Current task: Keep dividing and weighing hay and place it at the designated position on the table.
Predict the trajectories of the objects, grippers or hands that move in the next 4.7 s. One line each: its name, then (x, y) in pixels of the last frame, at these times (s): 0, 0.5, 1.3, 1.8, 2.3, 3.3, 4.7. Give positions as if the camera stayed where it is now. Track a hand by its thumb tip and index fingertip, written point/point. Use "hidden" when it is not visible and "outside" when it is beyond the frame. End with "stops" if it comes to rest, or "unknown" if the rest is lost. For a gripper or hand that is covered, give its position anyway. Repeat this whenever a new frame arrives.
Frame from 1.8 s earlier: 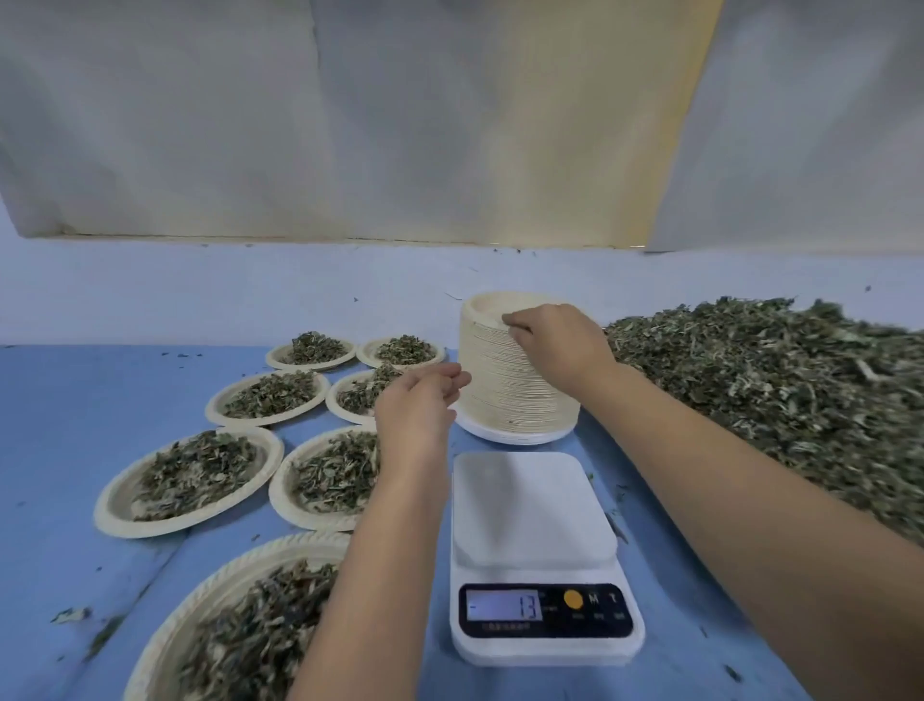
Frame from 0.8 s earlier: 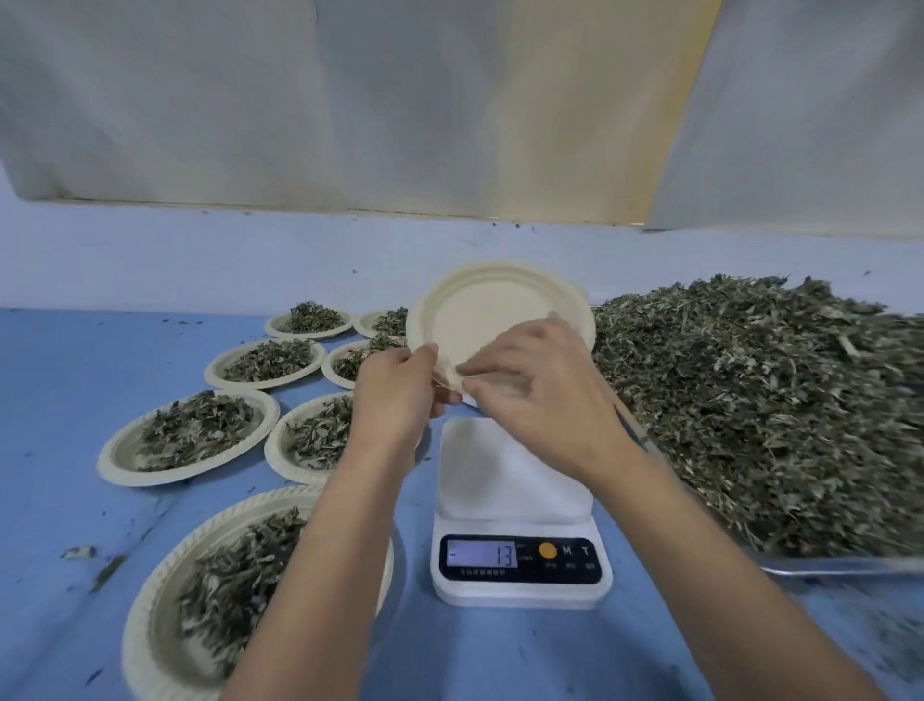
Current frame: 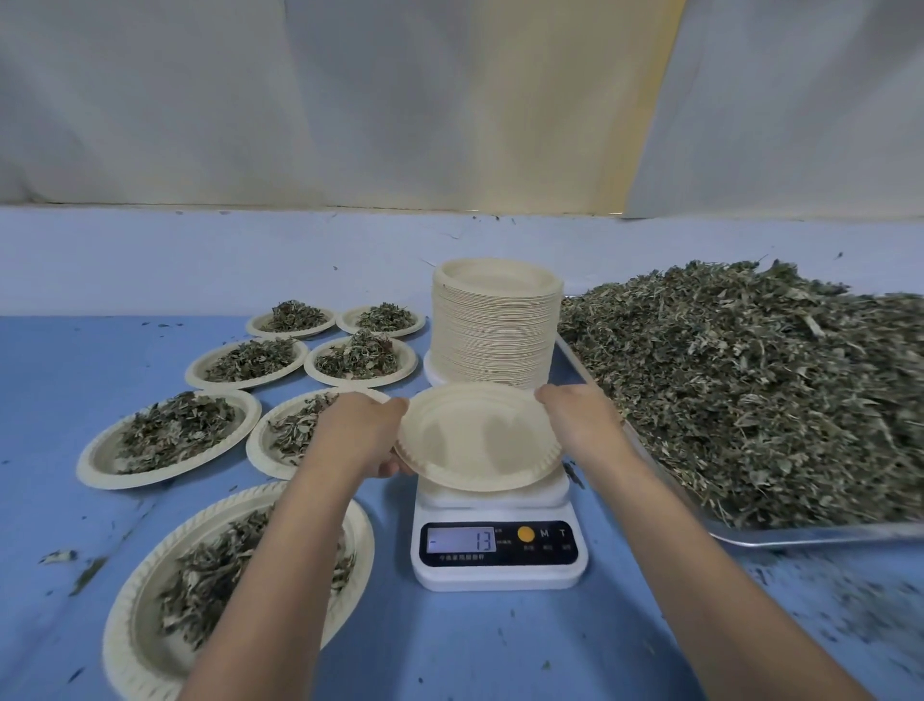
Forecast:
left hand: (399, 402)/(401, 434) (400, 405)/(395, 435) (481, 365)/(504, 375) (579, 357)/(605, 373) (571, 350)/(600, 364) (553, 351)/(579, 365) (396, 337)/(423, 332)
right hand: (543, 394)/(559, 414) (554, 402)/(557, 421) (645, 385)/(627, 413) (632, 414)/(632, 443) (640, 403)/(663, 388) (615, 419)/(606, 394) (452, 357)/(443, 352)

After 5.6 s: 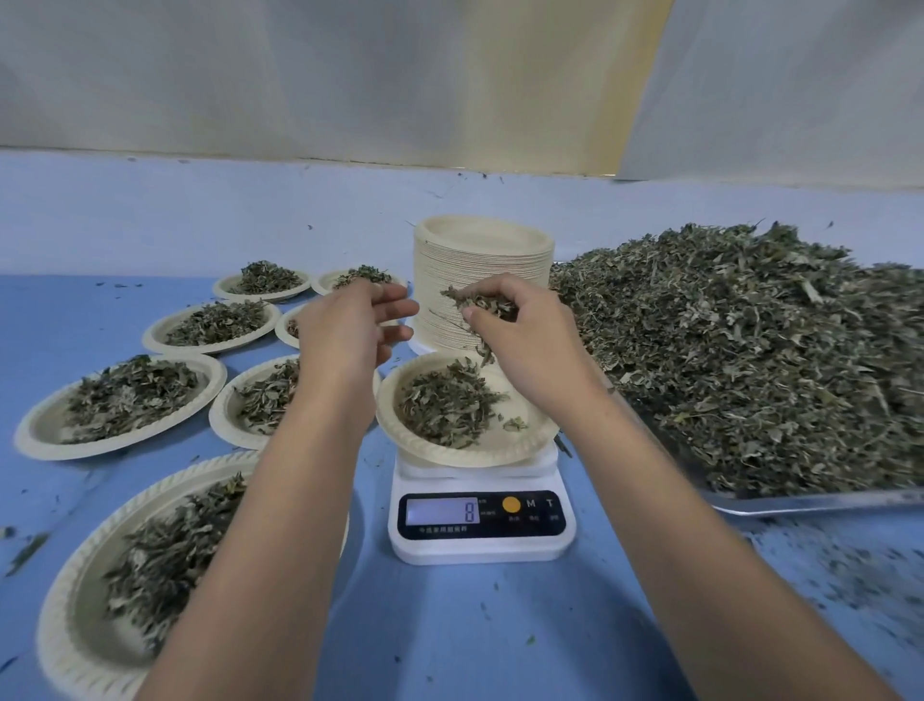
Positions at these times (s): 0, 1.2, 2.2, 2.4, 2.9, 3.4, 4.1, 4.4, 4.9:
handful of dried hay: (459, 387) (468, 391) (460, 398) (460, 399) (460, 401) (487, 402) stops
left hand: (375, 295)/(403, 290) (386, 304)/(418, 302) (378, 306)/(409, 306) (378, 308)/(408, 307) (381, 311)/(412, 309) (401, 308)/(430, 309) (515, 308)/(543, 313) (505, 312)/(532, 318) (488, 308)/(519, 311)
right hand: (467, 300)/(458, 290) (475, 300)/(469, 297) (471, 312)/(470, 311) (481, 306)/(468, 305) (490, 310)/(478, 334) (485, 322)/(478, 340) (622, 375)/(627, 364) (618, 365)/(616, 366) (607, 376)/(591, 377)

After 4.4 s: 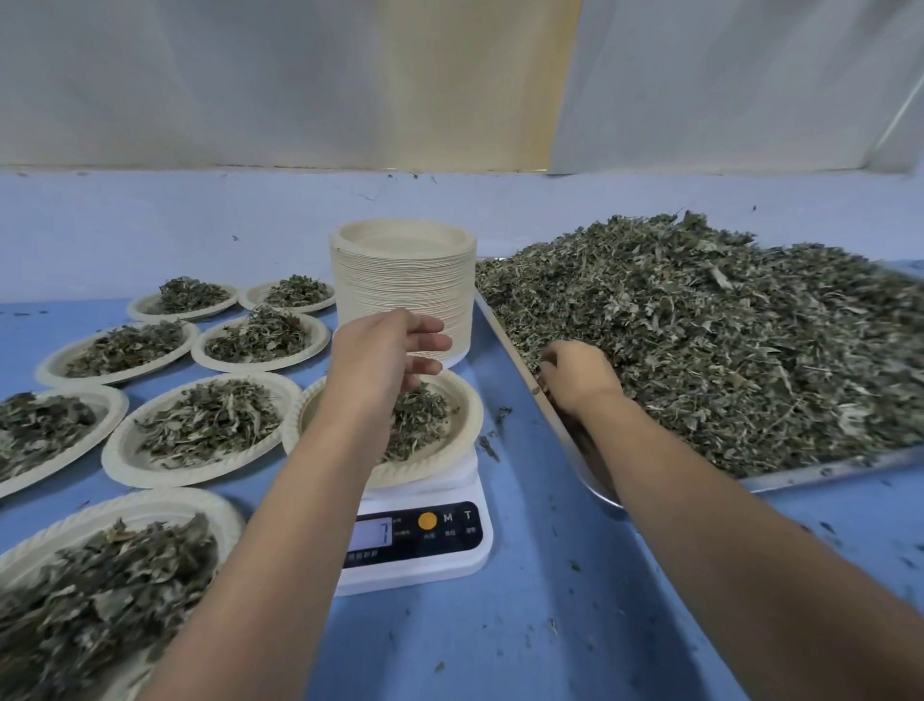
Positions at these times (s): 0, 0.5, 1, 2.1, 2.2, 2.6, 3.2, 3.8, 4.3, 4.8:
small pinch of dried hay: hidden hidden (544, 369) (389, 348) (390, 346) (397, 357) (418, 316) hidden hidden hidden
left hand: (413, 320)/(441, 324) (395, 317)/(428, 318) (386, 313)/(416, 314) (295, 311)/(329, 310) (295, 312)/(329, 311) (303, 315)/(334, 313) (321, 314)/(353, 313) (496, 327)/(525, 333) (447, 323)/(478, 330) (261, 325)/(299, 317)
right hand: (551, 362)/(551, 363) (540, 374)/(526, 376) (562, 354)/(541, 345) (383, 335)/(370, 311) (382, 334)/(373, 308) (375, 334)/(380, 310) (410, 304)/(422, 285) (562, 343)/(555, 334) (538, 333)/(521, 320) (459, 324)/(437, 317)

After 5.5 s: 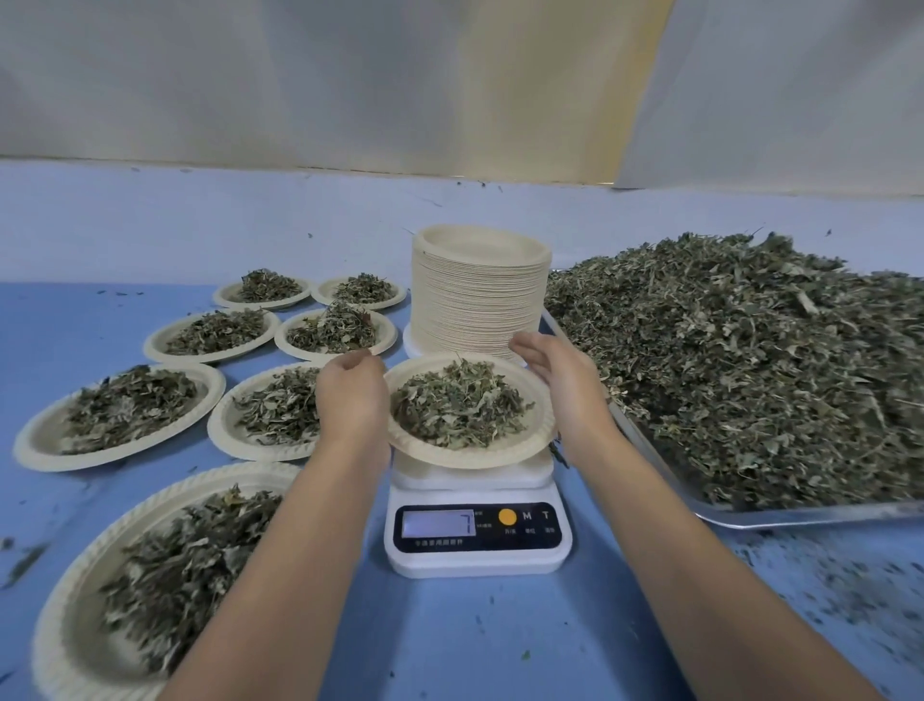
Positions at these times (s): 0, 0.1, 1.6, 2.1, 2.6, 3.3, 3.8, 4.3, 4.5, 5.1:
beige paper plate: (466, 411) (458, 404) hidden hidden outside stops
beige paper plate: (481, 246) (481, 246) (481, 246) (481, 246) (481, 246) (469, 241) (472, 240) (478, 235) (445, 226) (453, 359)
handful of dried hay: (459, 405) (451, 398) hidden hidden outside stops
left hand: (375, 365)/(378, 345) (375, 371)/(368, 348) (97, 318)/(142, 295) (105, 324)/(143, 306) (229, 286)/(268, 268) (387, 306)/(418, 286) (394, 312)/(425, 296) (401, 312)/(433, 297) (381, 293)/(398, 281) (371, 354)/(381, 338)

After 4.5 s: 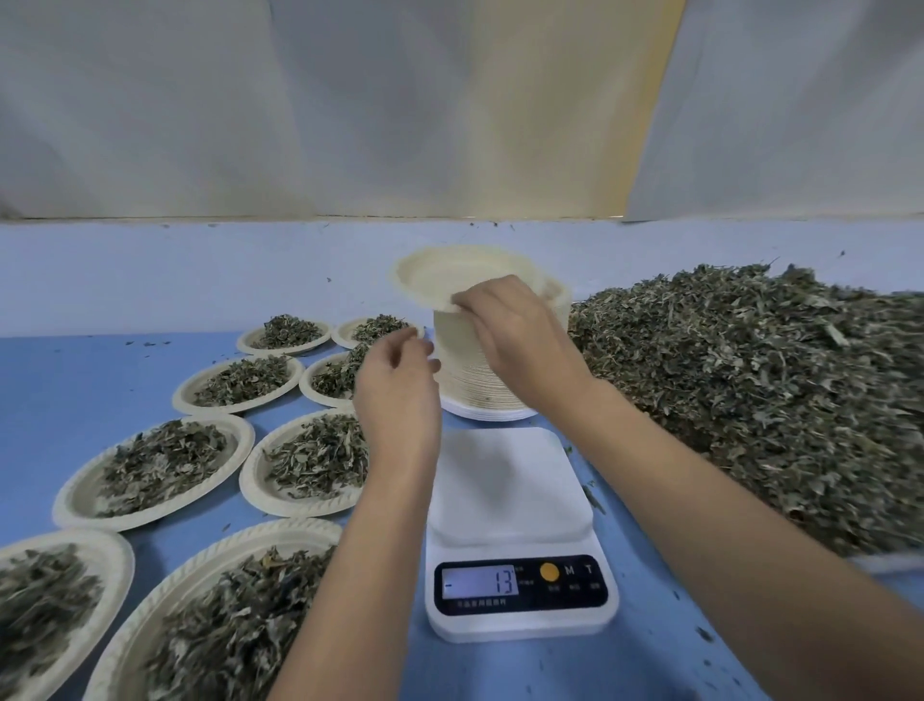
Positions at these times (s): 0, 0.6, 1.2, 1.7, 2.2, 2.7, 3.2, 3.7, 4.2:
beige paper plate: (471, 278) (487, 410) (501, 466) (505, 475) stops
left hand: (410, 344)/(425, 331) (401, 405)/(410, 388) (386, 407)/(403, 449) (390, 407)/(396, 440) (578, 372)/(614, 388) (581, 377)/(621, 389) (569, 382)/(603, 393) (561, 385)/(594, 398) (547, 382)/(577, 394)
right hand: (490, 318)/(469, 298) (548, 359)/(528, 373) (559, 405)/(559, 428) (587, 384)/(579, 402) (695, 406)/(698, 392) (660, 417)/(672, 399) (637, 413)/(636, 391) (623, 424)/(613, 407) (642, 393)/(649, 403)

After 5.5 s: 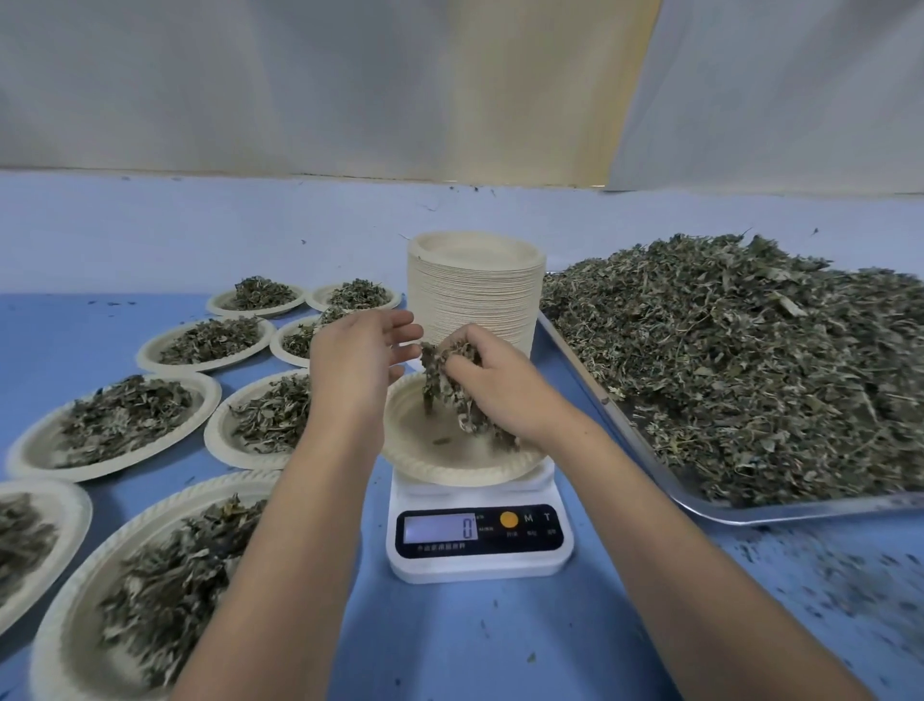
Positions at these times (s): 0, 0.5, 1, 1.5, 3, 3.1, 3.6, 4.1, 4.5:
handful of dried hay: (456, 382) (464, 382) (494, 317) (465, 316) (433, 366) (433, 365) (407, 359) stops
left hand: (383, 322)/(411, 314) (386, 324)/(418, 314) (390, 312)/(414, 305) (434, 296)/(465, 297) (428, 321)/(440, 320) (430, 337)/(440, 322) (395, 340)/(397, 311) (401, 335)/(404, 309) (406, 337)/(413, 308)
right hand: (443, 354)/(436, 354) (433, 354)/(447, 338) (480, 279)/(493, 276) (452, 284)/(460, 278) (440, 363)/(409, 326) (439, 359)/(415, 315) (461, 319)/(448, 301) (485, 298)/(453, 292) (511, 290)/(480, 317)

